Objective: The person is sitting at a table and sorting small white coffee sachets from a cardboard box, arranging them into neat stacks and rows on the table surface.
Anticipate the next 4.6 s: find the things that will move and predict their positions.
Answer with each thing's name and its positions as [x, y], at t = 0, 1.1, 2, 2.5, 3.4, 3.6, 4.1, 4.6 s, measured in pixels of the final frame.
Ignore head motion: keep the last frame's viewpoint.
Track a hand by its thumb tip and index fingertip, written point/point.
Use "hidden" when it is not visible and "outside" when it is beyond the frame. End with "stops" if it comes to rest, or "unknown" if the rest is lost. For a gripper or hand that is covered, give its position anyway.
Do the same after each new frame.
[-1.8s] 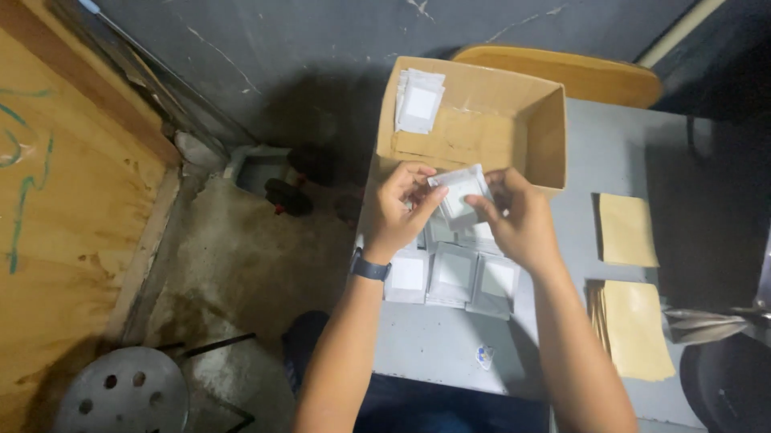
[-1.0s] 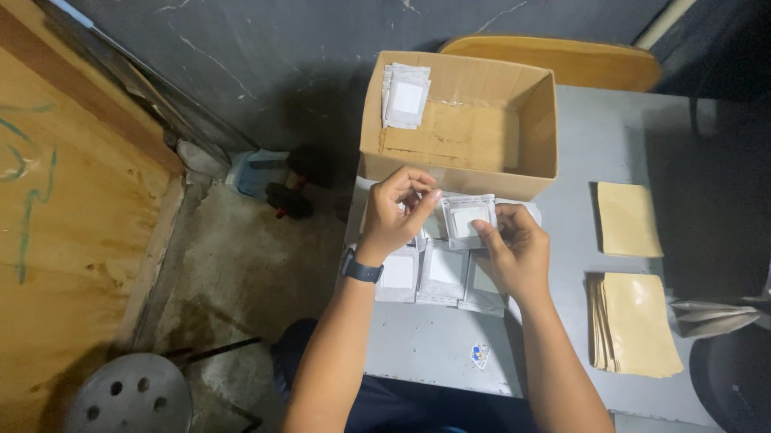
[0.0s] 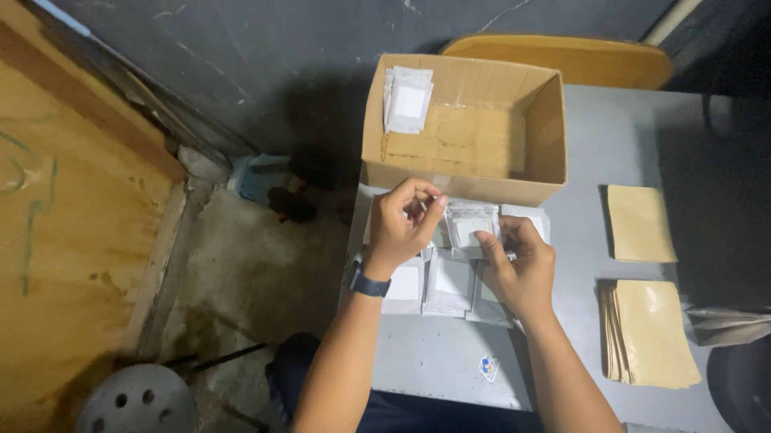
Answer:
bunch of white coffee sachets: [472, 229] [477, 232] [403, 280] [404, 283] [411, 279] stops
left hand: [444, 199]/[439, 198] [434, 189]/[432, 191] [384, 169]/[388, 173] [373, 168]/[374, 172] [347, 189]/[345, 203] [366, 196]/[361, 211] [374, 175]/[355, 189] [383, 175]/[367, 176]
right hand: [483, 235]/[495, 228] [484, 235]/[496, 226] [422, 283]/[417, 287] [427, 286]/[419, 300] [325, 315]/[329, 283] [329, 306]/[333, 269] [331, 298]/[342, 263] [394, 133]/[395, 133]

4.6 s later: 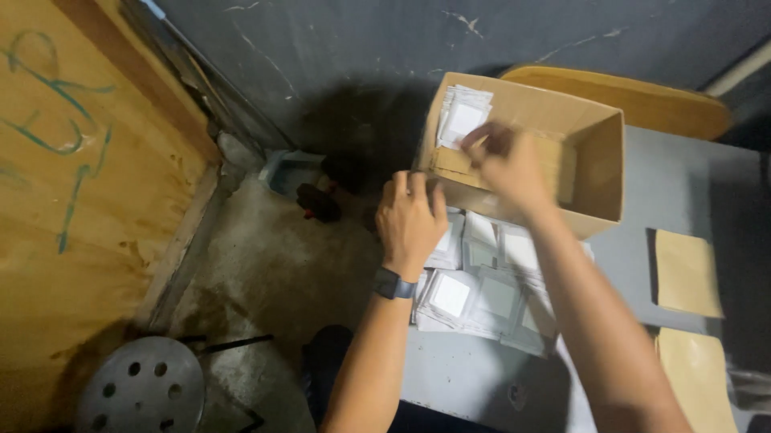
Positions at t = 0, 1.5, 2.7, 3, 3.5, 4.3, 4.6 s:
bunch of white coffee sachets: [463, 121] [525, 197] [538, 251] [538, 252] [548, 249] [543, 265] [541, 267]
left hand: [441, 186]/[424, 185] [506, 227]/[480, 244] [551, 257]/[529, 269] [559, 261]/[540, 274] [561, 273]/[545, 280] [557, 271]/[542, 281] [547, 265]/[535, 276]
right hand: [460, 147]/[460, 147] [532, 201]/[546, 196] [549, 255]/[540, 250] [549, 253]/[537, 246] [560, 251]/[544, 239] [553, 251]/[550, 255] [553, 253]/[540, 257]

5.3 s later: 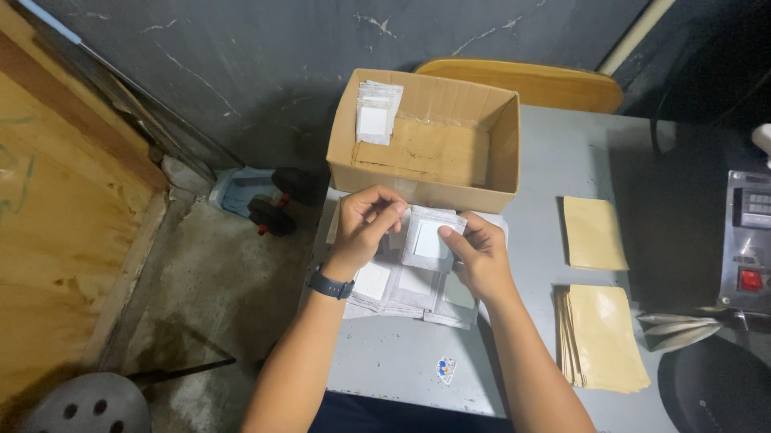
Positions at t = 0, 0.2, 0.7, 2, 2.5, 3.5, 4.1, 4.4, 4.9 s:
bunch of white coffee sachets: [431, 239] [431, 238] [431, 238] [406, 277] [414, 283] stops
bunch of white coffee sachets: [372, 121] [372, 121] [372, 121] [372, 121] [372, 121] [376, 152] [382, 129] [413, 192] [458, 243]
left hand: [404, 205]/[406, 212] [403, 206]/[406, 212] [406, 205]/[407, 212] [387, 193]/[389, 195] [350, 175]/[354, 177] [348, 172]/[350, 178] [356, 172]/[343, 157] [403, 200]/[394, 185] [448, 261]/[441, 249]
right hand: [436, 231]/[436, 238] [438, 230]/[438, 238] [437, 230]/[437, 238] [419, 296]/[416, 294] [409, 260]/[416, 252] [375, 159]/[384, 140] [404, 120]/[402, 113] [430, 183]/[431, 174] [464, 232]/[462, 232]

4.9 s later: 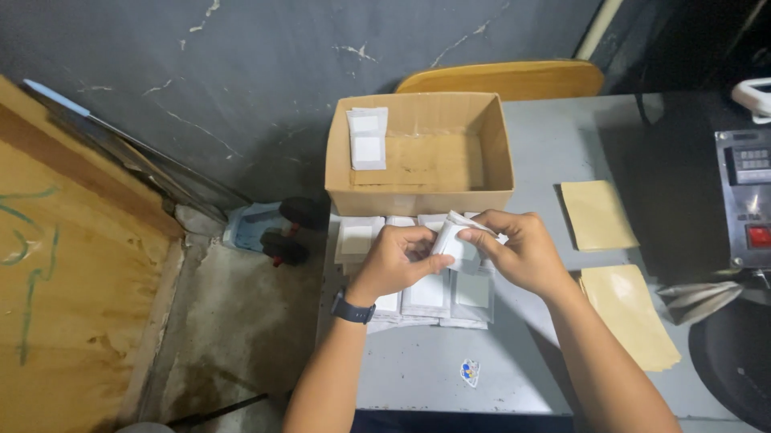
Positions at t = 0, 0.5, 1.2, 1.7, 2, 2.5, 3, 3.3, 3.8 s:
bunch of white coffee sachets: [460, 244] [462, 253] [468, 297] [466, 303] stops
bunch of white coffee sachets: [367, 149] [367, 149] [367, 149] [367, 149] [367, 149] [377, 171] [384, 176] [380, 223] [401, 228]
left hand: [453, 263]/[444, 253] [450, 256]/[431, 269] [411, 220]/[415, 230] [374, 201]/[377, 207] [368, 198]/[370, 206] [367, 199]/[367, 203] [307, 193]/[310, 192] [367, 209]/[369, 210] [396, 232]/[391, 220]
right hand: [463, 233]/[461, 233] [460, 255]/[462, 250] [459, 348]/[468, 303] [410, 202]/[417, 183] [369, 166]/[365, 132] [380, 185]/[380, 157] [395, 172]/[390, 147] [393, 212]/[397, 202] [402, 235]/[406, 226]

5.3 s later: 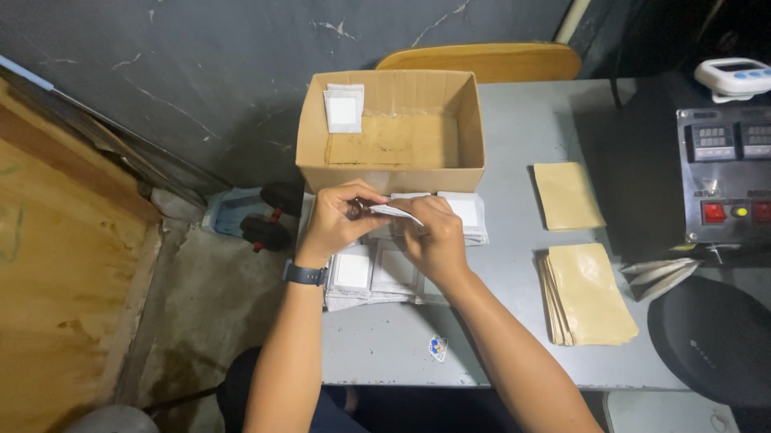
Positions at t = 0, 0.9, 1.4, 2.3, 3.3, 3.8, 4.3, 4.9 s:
bunch of white coffee sachets: [395, 213] [392, 212] [391, 208] [395, 202] [420, 191] [418, 192] [416, 191] [407, 195]
left hand: [395, 221]/[388, 202] [393, 221]/[385, 204] [395, 211]/[387, 205] [387, 204]/[380, 201] [388, 207]/[387, 202] [384, 206]/[384, 204] [385, 205]/[386, 204] [392, 208]/[391, 206]
right hand: [398, 213]/[391, 212] [396, 213]/[388, 212] [392, 221]/[394, 217] [391, 215]/[398, 209] [408, 207]/[414, 202] [410, 209]/[417, 203] [407, 205]/[415, 197] [406, 196]/[408, 190]

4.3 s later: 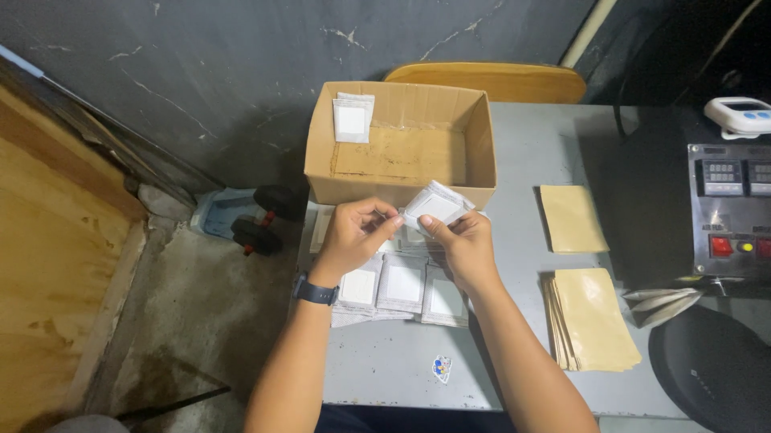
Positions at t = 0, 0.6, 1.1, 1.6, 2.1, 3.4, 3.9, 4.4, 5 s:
bunch of white coffee sachets: [436, 209] [430, 215] [414, 216] [410, 216] [413, 215] [409, 217] [399, 217] [396, 225] [363, 278]
left hand: [399, 220]/[399, 219] [407, 224]/[404, 221] [400, 216]/[395, 206] [402, 214]/[402, 197] [404, 212]/[404, 203] [400, 213]/[395, 207] [393, 207]/[389, 208] [373, 200]/[370, 192] [344, 187]/[345, 184]
right hand: [418, 220]/[425, 212] [420, 213]/[422, 206] [413, 227]/[415, 229] [410, 222]/[410, 224] [413, 221]/[411, 219] [415, 223]/[414, 229] [401, 236]/[404, 228] [407, 239]/[412, 216] [369, 289]/[368, 282]

